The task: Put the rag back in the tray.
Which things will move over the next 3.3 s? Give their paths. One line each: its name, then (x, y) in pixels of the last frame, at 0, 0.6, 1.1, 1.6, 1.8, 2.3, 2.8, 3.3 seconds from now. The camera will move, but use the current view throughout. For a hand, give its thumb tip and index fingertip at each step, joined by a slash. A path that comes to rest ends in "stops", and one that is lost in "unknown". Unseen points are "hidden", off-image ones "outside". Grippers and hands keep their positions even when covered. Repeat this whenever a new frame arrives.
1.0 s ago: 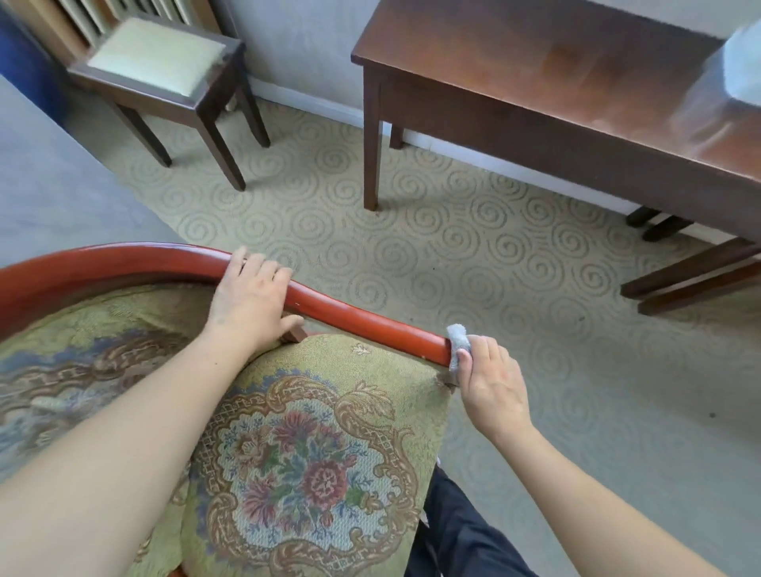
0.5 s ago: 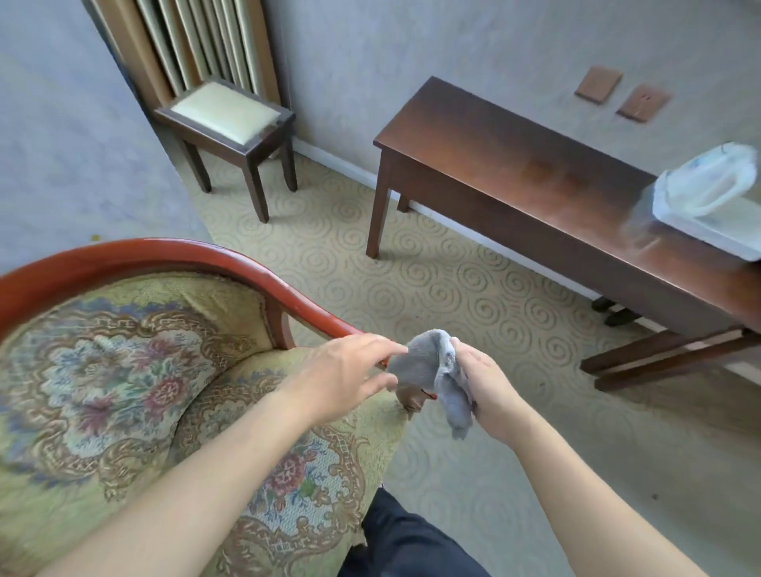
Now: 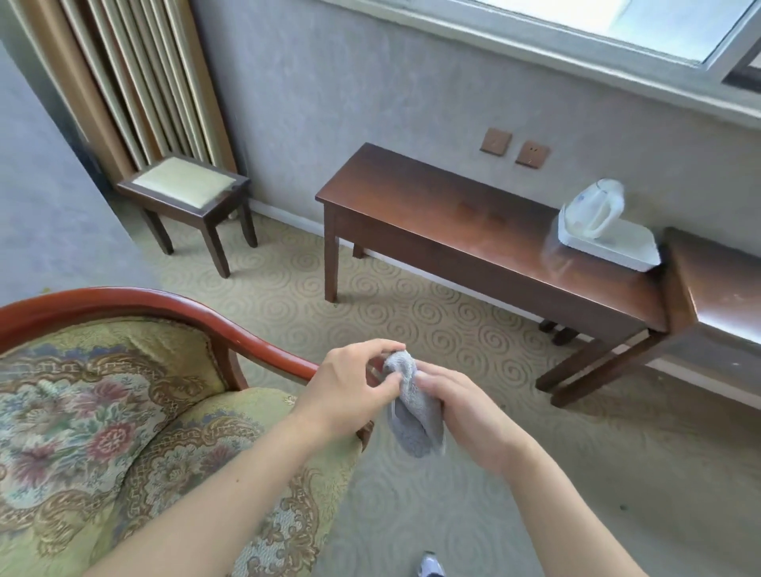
gray rag: (411, 407) (738, 452) outside outside outside (751, 238) (682, 229) (633, 239)
left hand: (398, 375)/(405, 348) (711, 457)/(727, 425) outside outside outside/(758, 250) (743, 210)/(740, 210) (674, 225)/(679, 220) (624, 252)/(631, 233)
right hand: (409, 374)/(387, 363) (756, 398)/(748, 406) outside outside outside outside (697, 227)/(693, 219) (634, 247)/(637, 234)

